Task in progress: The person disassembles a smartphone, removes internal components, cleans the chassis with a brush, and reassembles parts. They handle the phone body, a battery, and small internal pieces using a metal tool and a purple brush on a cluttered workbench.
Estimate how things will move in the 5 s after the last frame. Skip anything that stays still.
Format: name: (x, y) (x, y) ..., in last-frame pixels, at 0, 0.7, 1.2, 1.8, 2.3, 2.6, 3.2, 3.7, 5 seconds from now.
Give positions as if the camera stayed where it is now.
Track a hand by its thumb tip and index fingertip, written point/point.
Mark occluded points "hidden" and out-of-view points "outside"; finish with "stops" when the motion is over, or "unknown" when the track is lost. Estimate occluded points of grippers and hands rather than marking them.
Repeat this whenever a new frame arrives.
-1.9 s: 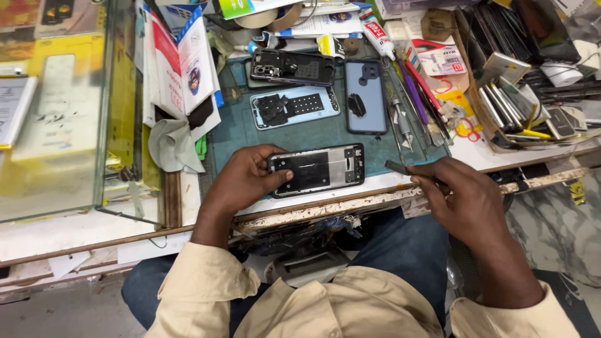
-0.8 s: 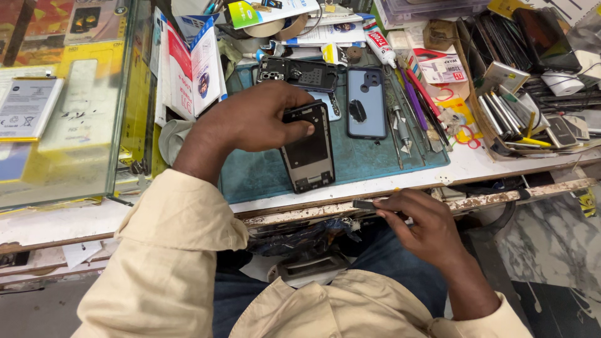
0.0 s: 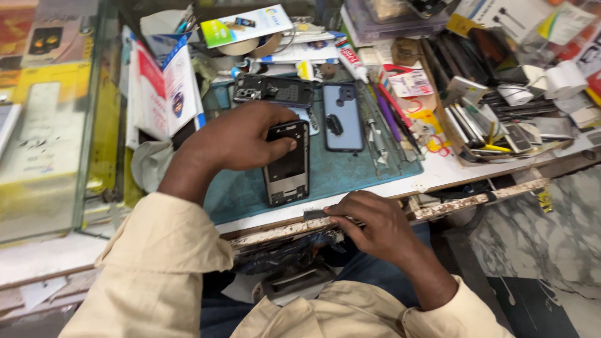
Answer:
black and silver phone chassis: (286, 163) (296, 164) (298, 159) (294, 158) stops
black cleaning brush: (331, 215) (352, 208) (301, 204) (305, 202) (325, 197) (295, 203) (320, 198) (295, 207) (342, 188)
left hand: (292, 147)/(295, 130) (303, 152)/(300, 135) (305, 147)/(303, 126) (301, 145)/(300, 128) (301, 143)/(301, 124) (301, 144)/(300, 129) (296, 141)/(292, 128) stops
right hand: (333, 220)/(329, 210) (353, 213)/(350, 203) (317, 212)/(303, 203) (322, 207)/(306, 201) (333, 201)/(325, 195) (316, 207)/(302, 201) (333, 203)/(323, 198) (309, 213)/(303, 208) (354, 194)/(350, 188)

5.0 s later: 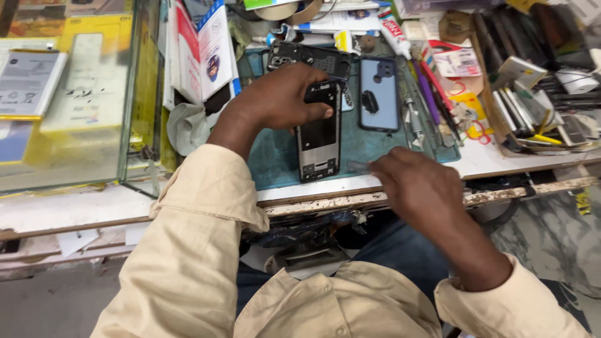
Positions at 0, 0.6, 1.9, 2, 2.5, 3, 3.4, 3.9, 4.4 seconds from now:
black and silver phone chassis: (319, 131) (324, 149) (322, 167) (322, 166) stops
black cleaning brush: (368, 169) (400, 130) (396, 172) (399, 172) (406, 173) (371, 175) (320, 184) (310, 187) (314, 185)
left hand: (324, 115)/(323, 100) (337, 142)/(375, 58) (336, 164)/(346, 154) (337, 161)/(347, 150) (337, 158)/(346, 147) (337, 160)/(347, 146) (336, 159)/(345, 147) (337, 160)/(349, 146) (338, 159)/(351, 147)
right hand: (379, 176)/(375, 170) (360, 161)/(374, 112) (393, 180)/(392, 167) (397, 177)/(395, 165) (400, 179)/(400, 166) (390, 184)/(377, 176) (349, 195)/(329, 186) (340, 198)/(319, 187) (341, 194)/(319, 185)

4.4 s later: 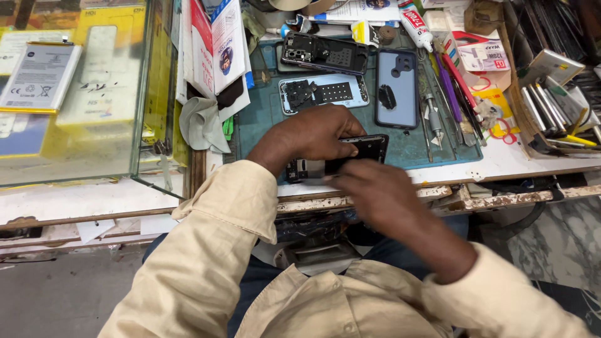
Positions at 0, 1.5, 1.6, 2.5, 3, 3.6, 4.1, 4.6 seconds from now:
black cleaning brush: (325, 181) (351, 174) (369, 172) (374, 168) (368, 171) (318, 179) (402, 168) (399, 186)
left hand: (351, 156)/(364, 144) (348, 153)/(358, 144) (349, 152)/(356, 144) (353, 150)/(360, 144) (352, 150)/(360, 142) (353, 150)/(362, 143) (349, 151)/(352, 145) (348, 152)/(354, 142)
right hand: (353, 191)/(331, 182) (377, 181)/(355, 172) (387, 181)/(364, 172) (396, 175)/(375, 166) (387, 179)/(368, 169) (345, 187)/(323, 178) (429, 183)/(410, 168) (411, 193)/(402, 185)

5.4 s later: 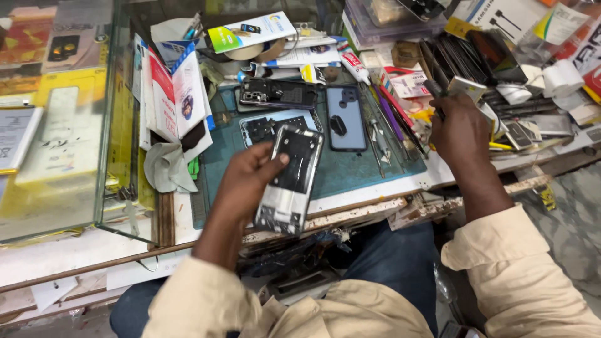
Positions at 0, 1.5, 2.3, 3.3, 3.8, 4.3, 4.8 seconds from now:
black and silver phone chassis: (289, 179) (277, 193) (291, 198) (299, 185) (299, 190) stops
black cleaning brush: (439, 103) (426, 115) stops
metal tweezers: hidden (402, 140) (407, 130) (371, 154) (357, 136) (344, 145) (348, 145)
left hand: (283, 163)/(287, 156) (261, 193)/(252, 180) (271, 188)/(267, 175) (275, 185)/(272, 179) (264, 211)/(252, 191) (267, 208)/(252, 195) (265, 208)/(250, 189)
right hand: (435, 119)/(435, 103) (399, 143)/(403, 133) (413, 138)/(406, 122) (342, 190)/(362, 183) (338, 174)/(357, 165) (331, 179)/(350, 173) (338, 164)/(341, 166)

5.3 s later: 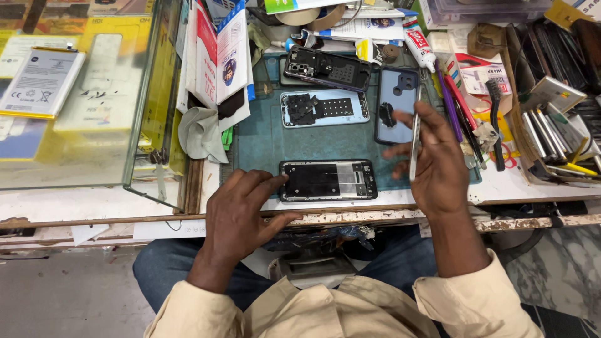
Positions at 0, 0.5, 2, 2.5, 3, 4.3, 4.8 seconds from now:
metal tweezers: (415, 136) (372, 166) (339, 162) (369, 162) (423, 163) (451, 191) (437, 193)
left hand: (300, 216)/(283, 175) (305, 207)/(287, 188) (313, 208)/(289, 196) (313, 207)/(290, 195) (306, 207)/(280, 200) (326, 212)/(299, 181) (325, 212)/(298, 182)
right hand: (421, 137)/(419, 110) (345, 160)/(340, 141) (307, 168)/(315, 166) (336, 168)/(344, 164) (389, 169)/(397, 165) (411, 199)/(417, 195) (401, 203)/(406, 197)

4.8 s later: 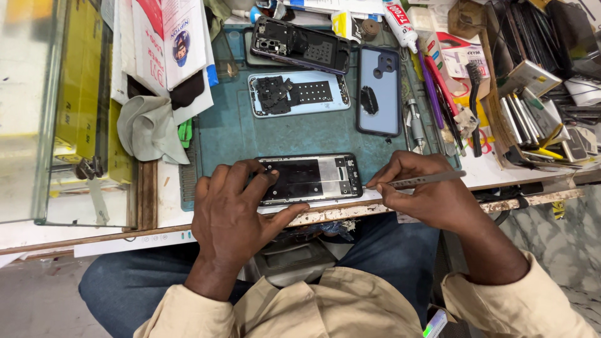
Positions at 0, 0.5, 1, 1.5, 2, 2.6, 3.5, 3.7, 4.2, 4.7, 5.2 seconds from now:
metal tweezers: (416, 181) (411, 168) (370, 191) (321, 193) (314, 190) (320, 184) (319, 180) (316, 182) (356, 159) (351, 238) (323, 168)
left hand: (304, 209)/(272, 178) (306, 206)/(274, 178) (307, 207)/(277, 178) (301, 207)/(280, 176) (281, 213)/(269, 168) (286, 207)/(271, 154) (286, 209)/(270, 151) (284, 207)/(270, 150) (286, 216)/(262, 141) (293, 259)/(291, 255) (278, 221)/(249, 173)
right hand: (381, 192)/(385, 186) (377, 188)/(383, 188) (338, 202)/(338, 201) (292, 205)/(292, 201) (284, 200)/(288, 194) (285, 195)/(291, 192) (283, 188)/(288, 187) (281, 196)/(287, 193) (321, 163)/(324, 162) (314, 261)/(316, 248) (295, 181)/(294, 171)

